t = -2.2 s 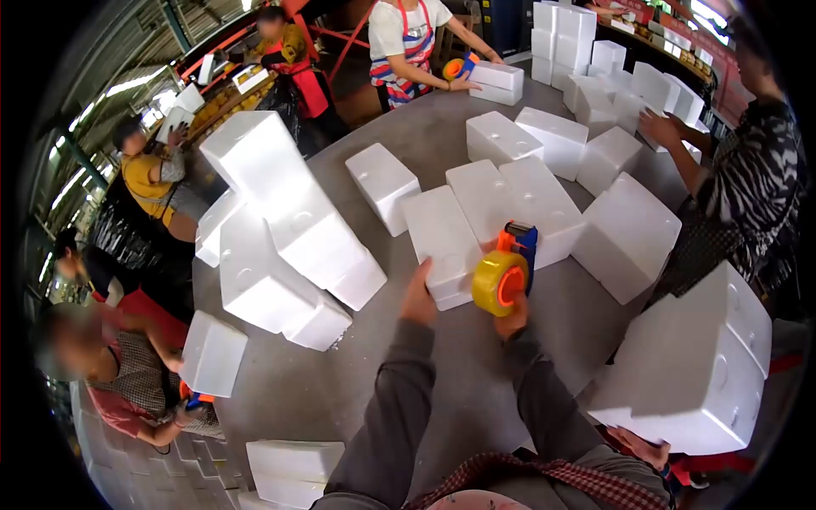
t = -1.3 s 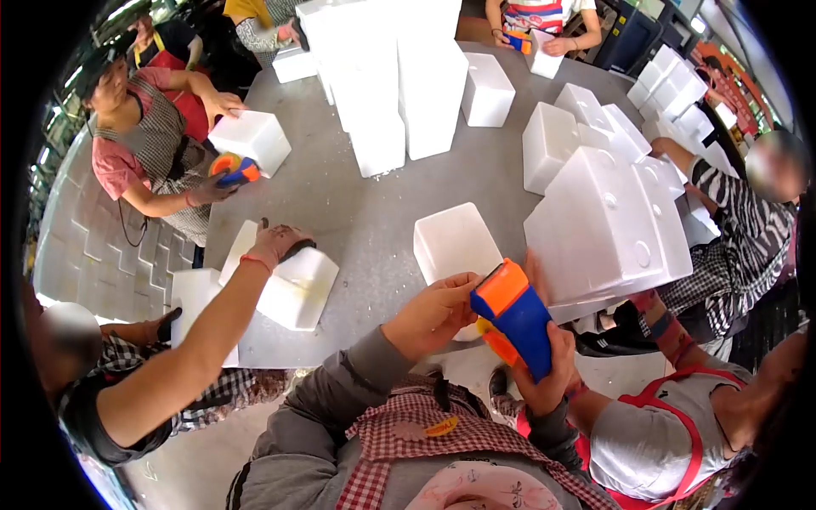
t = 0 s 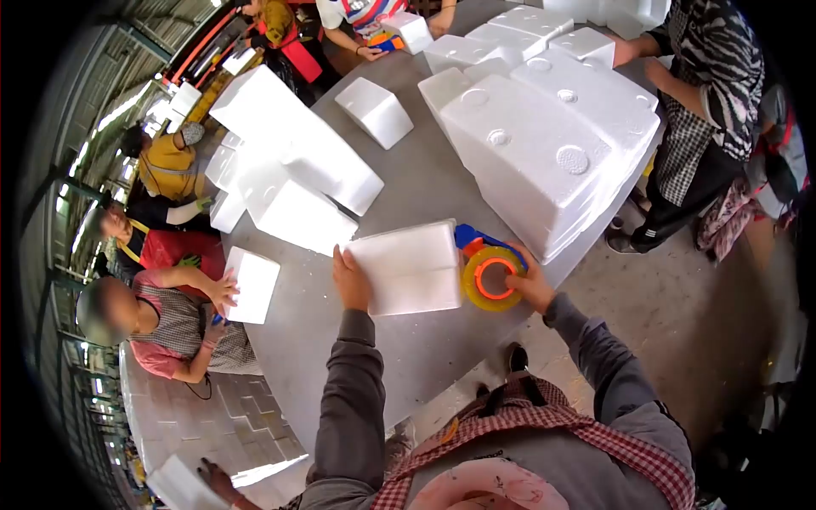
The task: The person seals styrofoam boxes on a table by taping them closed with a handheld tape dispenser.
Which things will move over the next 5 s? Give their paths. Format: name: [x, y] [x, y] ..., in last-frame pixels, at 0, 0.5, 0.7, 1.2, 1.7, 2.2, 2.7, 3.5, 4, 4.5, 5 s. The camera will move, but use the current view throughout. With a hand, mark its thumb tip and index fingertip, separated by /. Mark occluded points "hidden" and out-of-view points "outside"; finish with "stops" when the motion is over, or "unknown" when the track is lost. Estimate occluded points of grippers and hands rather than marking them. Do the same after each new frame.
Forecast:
blue and orange tape dispenser: [492, 268] [463, 316] [446, 259] [460, 338] [402, 414] [354, 360] [408, 347] [439, 311] [448, 424] [434, 336] [602, 362]
white styrofoam box: [405, 269] [418, 231] [383, 262] [381, 324] [372, 341] [342, 331] [377, 325] [384, 290] [375, 323] [382, 319] [303, 384]
left hand: [349, 251]/[339, 244] [397, 226]/[381, 206] [385, 286]/[353, 264] [399, 335]/[381, 311] [363, 352]/[354, 337] [320, 332]/[324, 332] [348, 333]/[340, 308] [378, 321]/[363, 296] [383, 314]/[367, 291] [319, 345]/[314, 333] [359, 221]/[364, 196]
right hand: [505, 280]/[505, 245] [481, 317]/[500, 288] [458, 269]/[473, 244] [470, 358]/[483, 331] [420, 422]/[407, 400] [392, 387]/[357, 368] [444, 372]/[407, 347] [449, 328]/[462, 300] [453, 432]/[464, 399] [446, 370]/[433, 354] [568, 373]/[572, 317]

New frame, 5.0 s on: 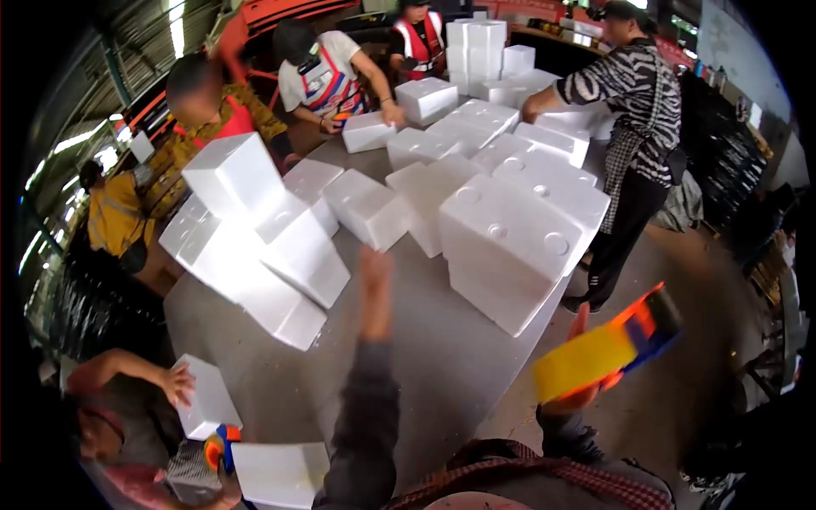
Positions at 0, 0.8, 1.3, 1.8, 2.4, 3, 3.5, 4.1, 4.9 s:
blue and orange tape dispenser: [609, 347] [481, 399] [398, 395] [508, 400] [454, 408] [486, 418] [464, 449] [382, 388] [482, 420]
white styrofoam box: [510, 240] [510, 240] [510, 240] [405, 388] [408, 366] [397, 395] [389, 389] [389, 389] [413, 337]
left hand: [352, 284]/[355, 261] [368, 417]/[375, 409] [314, 382]/[319, 382] [394, 404]/[379, 372] [387, 360]/[375, 338] [427, 394]/[420, 370] [381, 432]/[395, 430] [338, 380]/[330, 369] [389, 328]/[369, 309]
right hand: [586, 366]/[573, 325] [504, 415]/[492, 372] [446, 416]/[409, 389] [529, 417]/[514, 392] [469, 413]/[482, 385] [499, 442]/[508, 411] [487, 474]/[475, 451] [422, 406]/[383, 385] [487, 418]/[502, 391]

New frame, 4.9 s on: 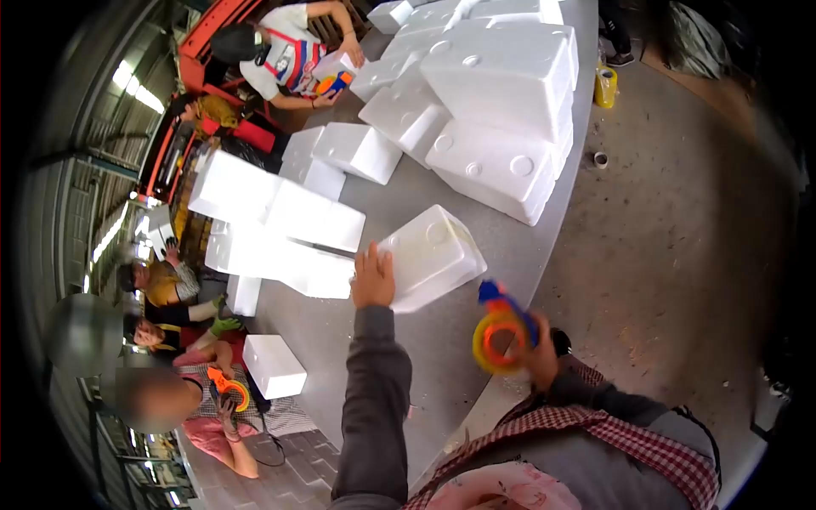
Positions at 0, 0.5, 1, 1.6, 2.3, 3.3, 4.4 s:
blue and orange tape dispenser: [504, 331] [503, 377] [500, 394] [466, 321] [514, 287] [412, 277] [517, 271]
white styrofoam box: [427, 259] [419, 317] [341, 404] stops
white styrofoam box: [491, 172] [491, 172] [491, 172] [491, 172] [431, 274] [420, 273] [437, 245]
left hand: [390, 262]/[371, 250] [433, 333]/[410, 315] [354, 334]/[335, 319] [324, 320]/[308, 319] [386, 279]/[387, 272] [389, 278]/[376, 264] [444, 271]/[423, 247]
right hand: [508, 329]/[521, 297] [515, 385]/[525, 352] [518, 386]/[498, 367] [487, 326]/[469, 325] [543, 296]/[523, 284] [454, 292]/[414, 270] [524, 300]/[534, 270]

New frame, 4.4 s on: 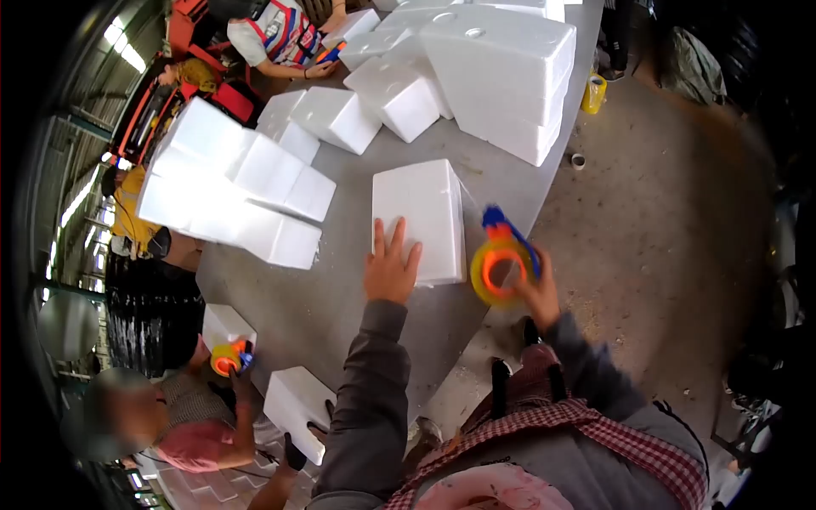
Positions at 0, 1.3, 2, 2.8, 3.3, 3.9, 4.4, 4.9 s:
blue and orange tape dispenser: [504, 259] [438, 253] [521, 270] [517, 213] [458, 179] [471, 264] [472, 278] [347, 286]
white styrofoam box: [418, 222] [396, 241] [421, 245] [427, 161] [399, 181] [382, 210] [378, 202] [321, 273]
left hand: [424, 251]/[403, 223] [358, 234]/[363, 235] [371, 251]/[360, 227] [429, 147]/[416, 126] [395, 183]/[380, 159] [396, 194]/[382, 172] [320, 229]/[309, 219] [324, 335]/[336, 309]
right hand: [509, 290]/[521, 259] [492, 286]/[452, 249] [546, 294]/[531, 263] [526, 229]/[530, 202] [466, 180]/[477, 162] [481, 289]/[491, 255] [492, 273]/[472, 244] [366, 280]/[351, 265]

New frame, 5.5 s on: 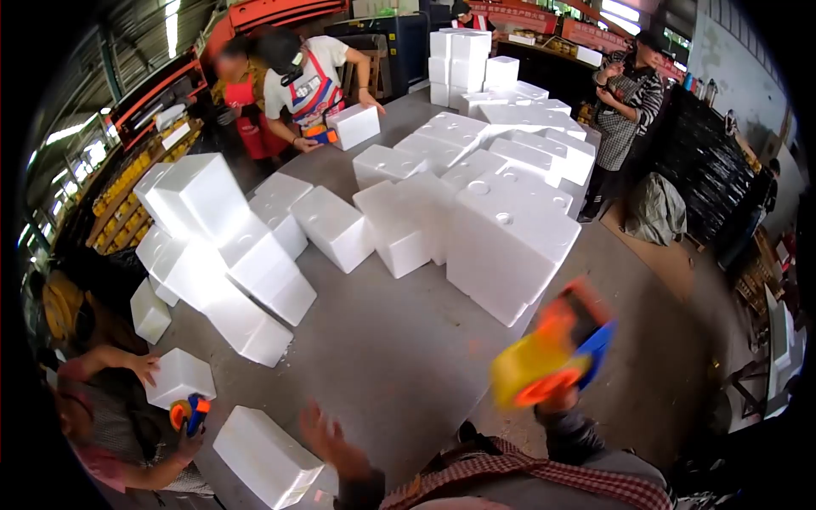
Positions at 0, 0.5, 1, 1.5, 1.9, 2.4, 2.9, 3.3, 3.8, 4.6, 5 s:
blue and orange tape dispenser: [557, 351] [575, 272] [483, 356] [403, 377] [399, 389] [475, 352] [452, 359] [460, 430] [437, 449] [403, 371] [372, 359]
white styrofoam box: [513, 236] [502, 243] [392, 384] [392, 384] [392, 384] [397, 352] [395, 355] [395, 369] [397, 370] [329, 366] [329, 366]
left hand: [335, 431]/[323, 419] [436, 225]/[440, 227] [349, 396]/[334, 392] [330, 380]/[337, 382] [348, 400]/[326, 379] [394, 346]/[384, 319] [387, 360]/[365, 339] [420, 384]/[392, 367] [426, 365]/[417, 344] [342, 365]/[359, 364] [335, 352]/[337, 351]
right hand: [541, 388]/[525, 352] [587, 301]/[568, 278] [501, 365]/[485, 349] [451, 387]/[420, 367] [445, 393]/[400, 381] [492, 363]/[493, 333] [460, 368]/[468, 345] [476, 435]/[484, 408] [452, 458]/[438, 432] [436, 395]/[414, 376] [410, 372]/[375, 351]

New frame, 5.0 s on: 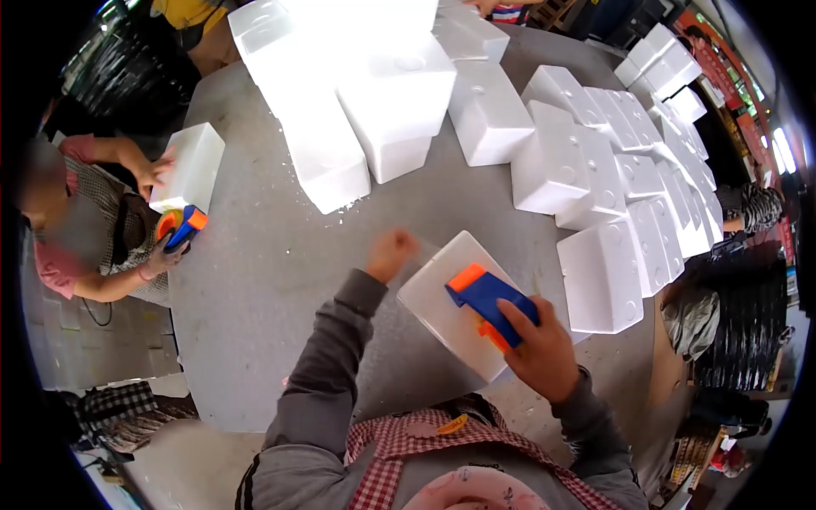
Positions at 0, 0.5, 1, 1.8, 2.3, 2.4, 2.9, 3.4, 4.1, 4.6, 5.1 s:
blue and orange tape dispenser: [492, 306] [545, 373] [536, 358] [475, 442] [528, 321] [458, 327] [633, 353] [571, 355] [537, 341] [573, 388] [515, 369]
white styrofoam box: [462, 303] [512, 321] [541, 284] [498, 340] [456, 297] [370, 310] [263, 314] stops
white styrofoam box: [599, 278] [599, 278] [599, 278] [599, 278] [599, 278] [599, 278] [607, 280] [503, 326] [496, 330] [542, 326] [537, 299]
left hand: [416, 245]/[419, 245] [441, 296]/[438, 266] [509, 253]/[496, 220] [504, 320]/[505, 286] [380, 263]/[387, 241] [339, 282]/[329, 252] [597, 243]/[581, 225] [473, 304]/[452, 290] [432, 265]/[434, 269] [493, 343]/[517, 288] [516, 263]/[507, 246]
right hand: [519, 344]/[510, 304] [545, 404]/[556, 379] [536, 366]/[553, 349] [479, 453]/[495, 420] [534, 356]/[516, 336] [457, 357]/[453, 332] [620, 375]/[623, 351] [576, 382]/[571, 355] [559, 371]/[556, 339] [571, 413]/[587, 388] [524, 379]/[540, 361]

